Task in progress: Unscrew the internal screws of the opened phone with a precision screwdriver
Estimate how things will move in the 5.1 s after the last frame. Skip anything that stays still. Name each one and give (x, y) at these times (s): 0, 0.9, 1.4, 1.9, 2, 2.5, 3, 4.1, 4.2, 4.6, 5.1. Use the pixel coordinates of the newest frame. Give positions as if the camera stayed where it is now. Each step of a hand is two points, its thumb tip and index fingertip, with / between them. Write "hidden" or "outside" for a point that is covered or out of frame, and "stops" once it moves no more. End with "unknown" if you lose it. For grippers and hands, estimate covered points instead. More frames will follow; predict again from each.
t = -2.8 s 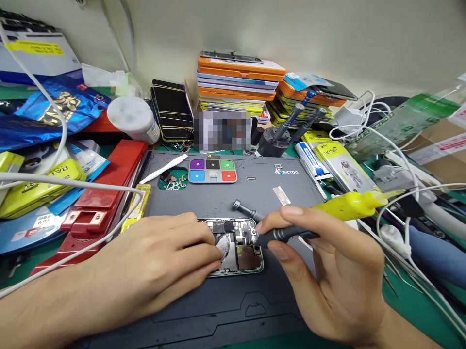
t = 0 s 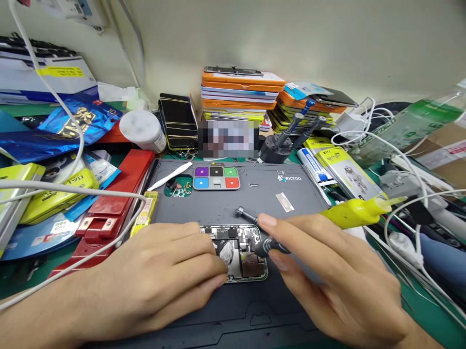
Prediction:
gray precision screwdriver: (270, 246) (270, 246) (303, 225) (284, 210) (281, 212) (265, 240) (243, 273) (217, 232) (221, 232) (211, 250) (195, 238)
opened phone with exposed internals: (224, 254) (222, 255) (232, 273) (234, 281) (237, 281) (237, 276) (237, 276) (232, 272) stops
left hand: (222, 273)/(226, 276) (208, 275)/(227, 240) (215, 303)/(233, 265) (215, 329)/(243, 273) (218, 322)/(241, 267) (224, 285)/(226, 243) (206, 255)/(211, 250) (207, 253)/(207, 246) (198, 244)/(203, 244) (195, 237)/(201, 245) (190, 228)/(194, 242)
right hand: (281, 246)/(262, 220) (269, 253)/(259, 218) (310, 230)/(336, 174) (294, 204)/(284, 169) (290, 205)/(283, 169) (267, 249)/(283, 200) (247, 276)/(249, 258) (216, 241)/(227, 183) (218, 240)/(230, 182) (210, 260)/(214, 206) (200, 250)/(192, 201)

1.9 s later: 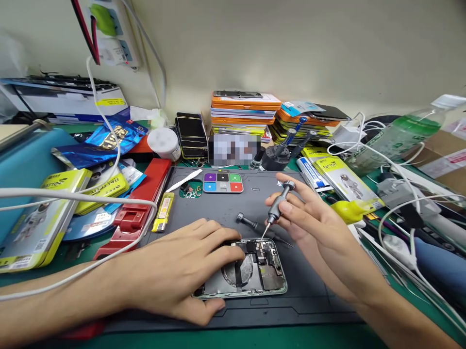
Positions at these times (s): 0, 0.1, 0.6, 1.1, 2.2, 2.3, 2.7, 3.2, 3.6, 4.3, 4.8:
gray precision screwdriver: (277, 207) (274, 208) (260, 228) (242, 248) (224, 215) (226, 217) (219, 231) (207, 224) (205, 225) (195, 235) (224, 208)
left hand: (221, 306)/(244, 261) (223, 300)/(242, 256) (229, 269)/(230, 236) (213, 246)/(218, 243) (215, 244)/(214, 239) (208, 236)/(211, 237) (205, 229)/(209, 237) (201, 222)/(204, 235) (202, 220)/(206, 232) (201, 220)/(201, 233) (209, 226)/(211, 229)
right hand: (282, 200)/(278, 175) (279, 201)/(277, 175) (264, 238)/(271, 195) (247, 258)/(244, 228) (222, 226)/(230, 179) (224, 226)/(233, 180) (218, 243)/(222, 196) (210, 237)/(206, 195) (210, 238)/(203, 196) (211, 251)/(177, 213) (225, 215)/(229, 180)

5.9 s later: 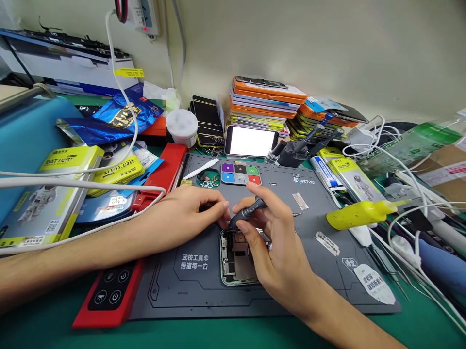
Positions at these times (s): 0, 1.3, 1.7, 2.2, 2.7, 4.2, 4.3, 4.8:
gray precision screwdriver: (246, 212) (262, 202) (254, 208) (246, 212) (250, 210) (285, 202) stops
left hand: (227, 203)/(223, 224) (232, 217)/(231, 225) (230, 211)/(230, 223) (230, 212)/(232, 224) (231, 212)/(233, 223) (237, 218)/(240, 221) (237, 219)/(241, 223) (236, 215)/(242, 219)
right hand: (245, 224)/(248, 184) (260, 210)/(274, 171) (253, 218)/(257, 177) (248, 222)/(248, 182) (252, 220)/(255, 181) (289, 205)/(317, 166) stops

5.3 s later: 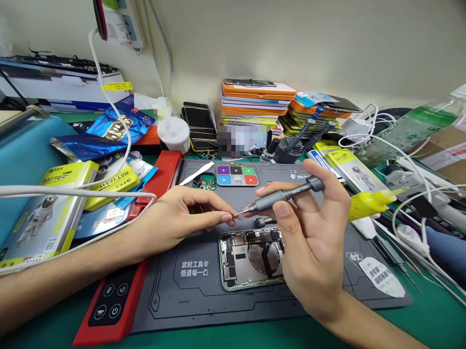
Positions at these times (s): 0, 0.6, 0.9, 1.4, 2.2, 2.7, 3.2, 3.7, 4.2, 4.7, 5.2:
gray precision screwdriver: (275, 199) (273, 197) (269, 196) (269, 197) (268, 199) (267, 200) (268, 199) (285, 196) (255, 214) (238, 216) (230, 221)
left hand: (233, 216)/(237, 221) (234, 217)/(241, 218) (235, 217)/(239, 219) (235, 217)/(240, 221) (235, 222)/(241, 222) (234, 225)/(242, 224) (234, 224)/(241, 226) (229, 208)/(235, 215) (223, 183)/(224, 205) (223, 189)/(221, 211) (222, 189)/(220, 210)
right hand: (279, 201)/(304, 164) (280, 196)/(300, 165) (275, 193)/(292, 164) (276, 193)/(291, 162) (277, 193)/(289, 163) (278, 192)/(287, 164) (279, 194)/(289, 164) (295, 194)/(315, 158) (251, 228)/(266, 184) (240, 227)/(241, 184) (235, 233)/(225, 191)

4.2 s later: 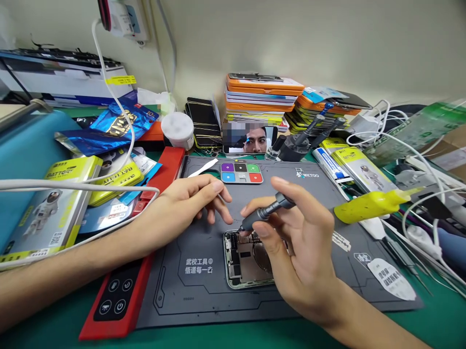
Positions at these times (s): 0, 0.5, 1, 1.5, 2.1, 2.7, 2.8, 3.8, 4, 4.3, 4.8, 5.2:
gray precision screwdriver: (264, 212) (245, 214) (237, 219) (238, 218) (236, 225) (233, 228) (232, 231) (281, 194) stops
left hand: (228, 180)/(229, 203) (229, 186)/(227, 208) (228, 186)/(226, 208) (226, 184)/(212, 209) (229, 183)/(213, 213) (228, 182)/(214, 213) (227, 182)/(213, 214) (240, 204)/(230, 222) (240, 211)/(237, 221) (240, 210)/(238, 219) stops
right hand: (258, 227)/(277, 181) (246, 226)/(249, 181) (241, 231)/(233, 187) (254, 228)/(230, 189) (252, 238)/(224, 203) (247, 238)/(223, 207) (246, 238)/(222, 210) (281, 194)/(304, 162) (279, 196)/(299, 161) (277, 199)/(296, 166) (282, 192)/(295, 162) (280, 195)/(293, 162)

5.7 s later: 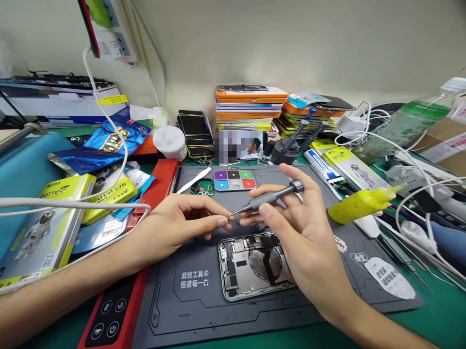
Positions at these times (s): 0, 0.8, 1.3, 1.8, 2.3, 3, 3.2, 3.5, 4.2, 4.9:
gray precision screwdriver: (267, 199) (268, 199) (266, 199) (271, 200) (243, 225) (234, 227) (228, 229) (224, 232) (227, 239) (224, 246)
left hand: (230, 220)/(233, 224) (231, 219)/(235, 224) (231, 222)/(235, 227) (221, 192)/(228, 213) (220, 192)/(219, 220) (221, 195)/(219, 223) (222, 196)/(217, 224) (222, 196)/(216, 225) (224, 198)/(214, 229) (223, 198)/(217, 224)
right hand: (266, 200)/(281, 166) (267, 199)/(280, 167) (269, 200)/(278, 168) (283, 185)/(280, 162) (241, 235)/(242, 193) (231, 237)/(231, 196) (230, 243)/(220, 201) (239, 249)/(212, 210) (243, 247)/(210, 218) (233, 251)/(209, 228)

